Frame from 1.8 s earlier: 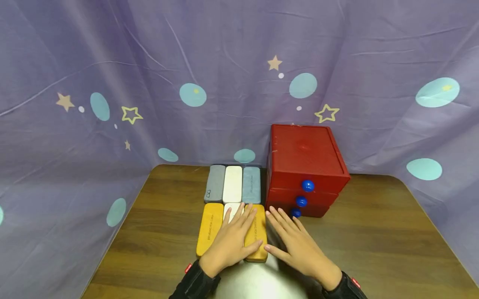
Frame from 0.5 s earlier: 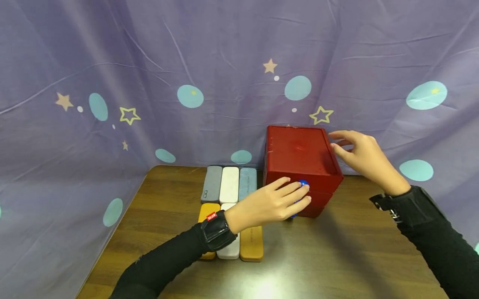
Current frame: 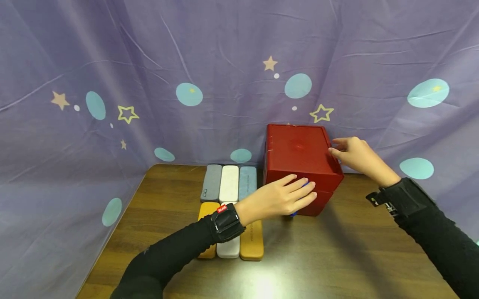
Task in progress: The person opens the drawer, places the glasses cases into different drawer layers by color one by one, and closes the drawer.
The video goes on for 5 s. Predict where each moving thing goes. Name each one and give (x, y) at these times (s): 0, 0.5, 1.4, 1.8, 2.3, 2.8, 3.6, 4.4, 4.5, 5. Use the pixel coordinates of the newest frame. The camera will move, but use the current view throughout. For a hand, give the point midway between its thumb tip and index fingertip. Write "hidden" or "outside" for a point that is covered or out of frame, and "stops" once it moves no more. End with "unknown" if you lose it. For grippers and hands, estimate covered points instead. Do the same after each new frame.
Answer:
red drawer with blue knob: (311, 181) (306, 182) (305, 183) (304, 185) (307, 192) (309, 196) (309, 203) (310, 206) stops
left hand: (314, 197) (316, 193) (314, 188) (315, 196) (319, 210) (322, 222) (322, 241) (322, 247) stops
right hand: (335, 146) (335, 151) (334, 155) stops

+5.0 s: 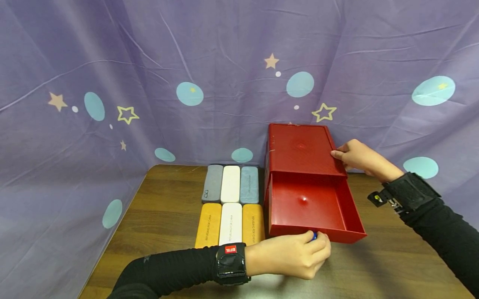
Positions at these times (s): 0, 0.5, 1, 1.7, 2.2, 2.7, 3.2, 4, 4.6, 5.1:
left hand: (328, 249) (340, 253) (321, 211) (241, 147) (226, 160) (219, 176) (217, 181) (217, 186) stops

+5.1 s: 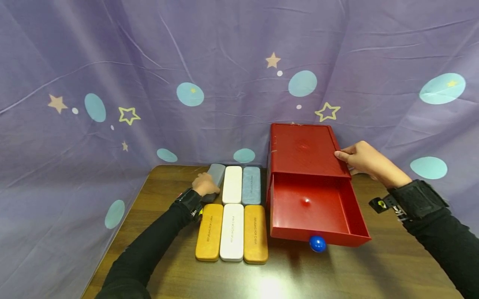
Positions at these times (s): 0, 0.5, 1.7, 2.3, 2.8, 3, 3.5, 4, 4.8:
gray glasses case: (213, 182) (210, 183) (206, 176) (227, 155) (266, 151) (279, 155) (307, 178) (313, 185) (316, 195)
left hand: (216, 185) (216, 187) (209, 179) (227, 157) (262, 157) (275, 160) (300, 179) (308, 186) (314, 199)

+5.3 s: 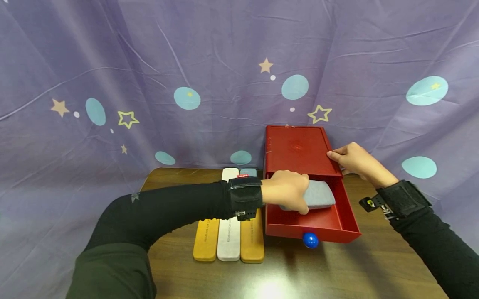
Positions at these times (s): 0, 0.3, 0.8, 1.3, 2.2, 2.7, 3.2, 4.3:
gray glasses case: (308, 195) (310, 195) (311, 194) (311, 198) (317, 199) (320, 199) stops
left hand: (309, 202) (312, 205) (320, 203) (321, 203) (332, 199) stops

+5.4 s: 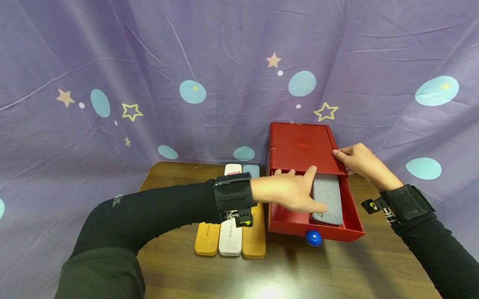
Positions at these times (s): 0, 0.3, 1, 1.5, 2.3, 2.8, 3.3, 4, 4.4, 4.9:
white glasses case: (233, 170) (233, 170) (233, 170) (233, 170) (233, 170) (233, 170) (234, 181) stops
left hand: (327, 187) (313, 170) (251, 153) (221, 171) (230, 179) (237, 180) (238, 184) (238, 183) (238, 182) (239, 187)

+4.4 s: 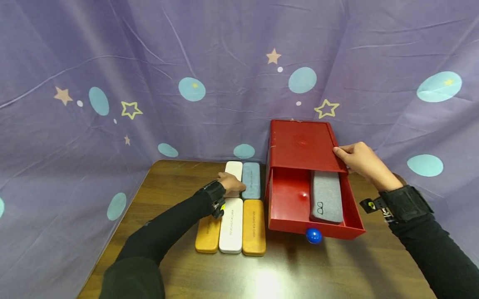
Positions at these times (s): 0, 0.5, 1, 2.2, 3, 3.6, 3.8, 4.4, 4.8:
white glasses case: (233, 179) (233, 179) (232, 179) (230, 178) (223, 175) (223, 169) (224, 169) (228, 159) (248, 164)
left hand: (238, 180) (239, 185) (237, 183) (235, 187) (234, 181) (232, 173) (232, 174) (230, 170) (250, 175)

